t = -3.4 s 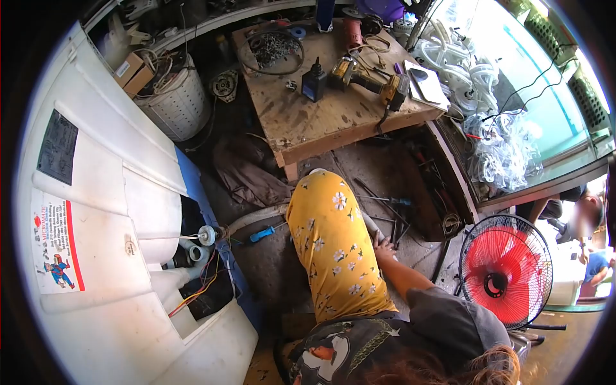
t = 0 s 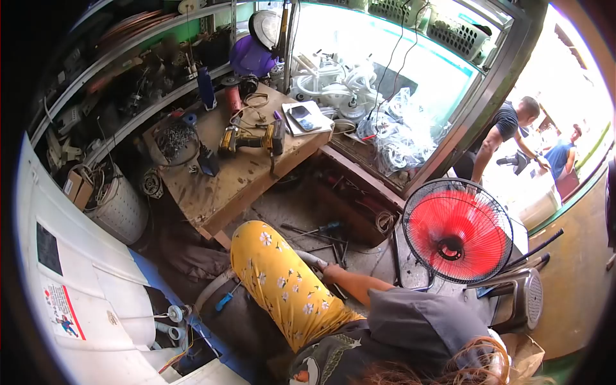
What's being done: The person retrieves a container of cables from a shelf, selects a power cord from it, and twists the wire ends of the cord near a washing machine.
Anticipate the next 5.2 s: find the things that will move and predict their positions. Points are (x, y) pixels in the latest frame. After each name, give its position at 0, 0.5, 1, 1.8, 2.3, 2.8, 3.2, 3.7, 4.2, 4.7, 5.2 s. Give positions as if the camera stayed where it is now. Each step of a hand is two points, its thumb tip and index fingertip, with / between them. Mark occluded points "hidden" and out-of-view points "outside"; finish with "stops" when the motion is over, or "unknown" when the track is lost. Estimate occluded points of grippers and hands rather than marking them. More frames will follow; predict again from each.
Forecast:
knotted beige power cord: hidden hidden hidden hidden hidden hidden hidden hidden hidden (196, 46) (217, 49)

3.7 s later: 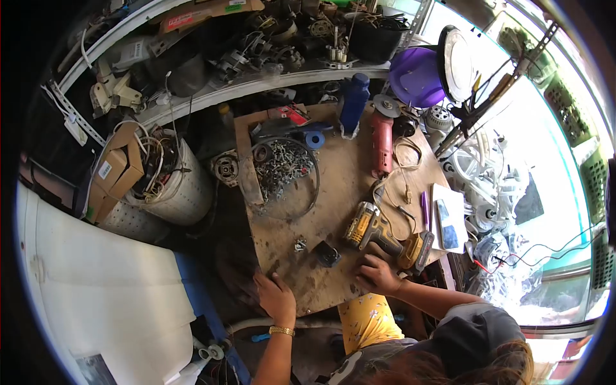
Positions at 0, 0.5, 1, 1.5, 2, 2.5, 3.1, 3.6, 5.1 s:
knotted beige power cord: hidden hidden (352, 21) (391, 56) (369, 130) (352, 139) (332, 177) (337, 218) (361, 234)
right hand: (359, 277)/(359, 272) (375, 40)/(374, 46) (339, 36)/(340, 40) (398, 54)/(391, 58) (392, 138)/(381, 139) (386, 156)/(368, 153) (368, 198)/(347, 197) (358, 232)/(345, 225) (375, 243)/(365, 227)

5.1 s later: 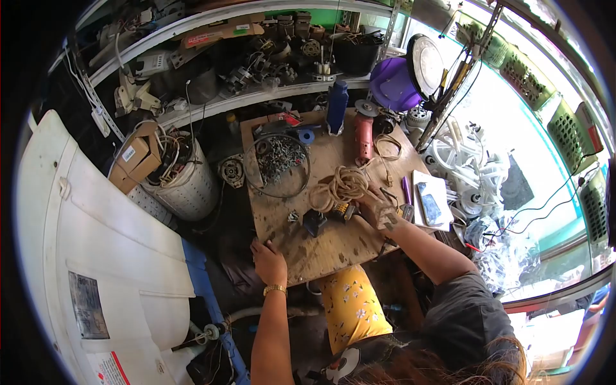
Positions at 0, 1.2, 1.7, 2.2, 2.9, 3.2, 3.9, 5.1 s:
black plastic bucket of cables: (357, 54) (357, 54) (357, 54) (353, 55) (386, 69) (410, 119) (383, 165) (390, 164)
knotted beige power cord: (340, 189) (368, 55) (344, 32) hidden hidden hidden (386, 145) (326, 163)
left hand: (268, 242)/(256, 240) (269, 240)/(255, 237) (269, 246)/(255, 247) (270, 244)/(255, 247) (268, 243)/(254, 242) (284, 250)/(260, 231) (378, 186)/(369, 161) (318, 154)/(300, 148)
right hand: (353, 197)/(344, 185) (374, 47)/(373, 51) (347, 52)/(346, 37) (350, 47)/(352, 33) (399, 63)/(409, 49) (440, 122)/(449, 101) (417, 210)/(417, 200) (372, 173)/(362, 159)

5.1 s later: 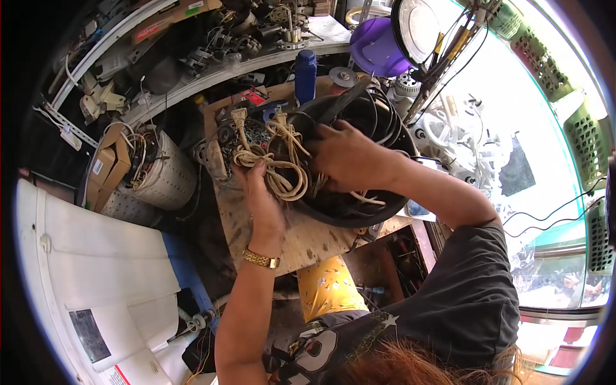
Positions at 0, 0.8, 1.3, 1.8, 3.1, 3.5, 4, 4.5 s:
knotted beige power cord: (270, 169) (274, 169) (275, 169) (274, 169) (303, 156) (304, 160) (296, 151) (296, 146)
coiled beige power cord: (318, 171) (370, 95) (389, 89) (432, 75) (453, 112) (383, 113) (335, 144) (334, 146)
black power cord: (377, 116) (377, 116) (377, 116) (377, 116) (377, 116) (378, 121) (378, 126) (412, 57)
left hand: (257, 162)/(244, 150) (265, 159)/(252, 141) (266, 158)/(253, 141) (265, 158)/(257, 142) (313, 171)/(284, 133) (319, 173)/(286, 132) (318, 178)/(305, 130) (316, 179)/(314, 133)
right hand: (327, 178)/(315, 161) (406, 82)/(388, 85) (426, 81)/(409, 90) (475, 82)/(452, 87) (454, 82)/(438, 89) (411, 82)/(394, 80) (370, 109)/(374, 92) (439, 38)/(432, 29)

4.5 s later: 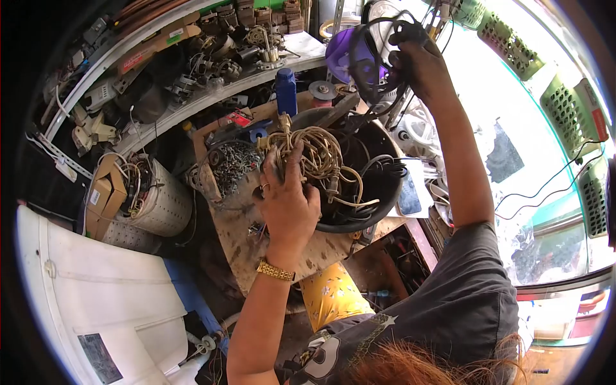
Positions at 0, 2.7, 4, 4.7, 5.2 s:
black plastic bucket of cables: (340, 169) (340, 169) (340, 162) (312, 42) (295, 14)
knotted beige power cord: (282, 159) (310, 169) (310, 169) hidden hidden
coiled beige power cord: (317, 154) (339, 163) (339, 163) hidden hidden
black power cord: (380, 63) (114, 112) (142, 241) (213, 265) (241, 264)
left hand: (305, 188)/(298, 145) (97, 136)/(109, 129) (119, 236)/(130, 215) (218, 258)/(208, 262) (224, 252)/(220, 254)
right hand: (402, 40)/(395, 32) outside (356, 206)/(358, 185) (325, 42)/(318, 16) (293, 17)/(281, 8)

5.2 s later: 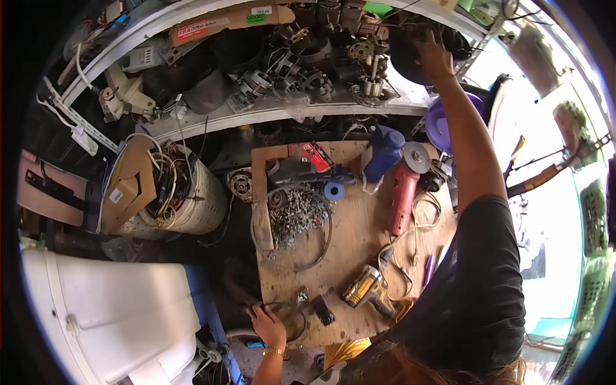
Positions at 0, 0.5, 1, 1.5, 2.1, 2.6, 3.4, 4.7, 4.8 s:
black plastic bucket of cables: (422, 54) (403, 77) hidden hidden hidden hidden hidden hidden hidden
black power cord: (281, 322) (286, 321) (281, 320) (280, 318) (273, 308) (273, 363) outside outside outside
left hand: (266, 307)/(259, 304) (267, 306)/(259, 302) (266, 308)/(260, 304) (266, 308)/(260, 303) (259, 304)/(253, 297) (248, 359)/(248, 352) outside outside outside
right hand: (420, 59)/(411, 39) (401, 62)/(403, 52) (337, 349)/(336, 338) (320, 348)/(321, 327) (322, 346)/(321, 328) (323, 343)/(325, 325) outside outside outside

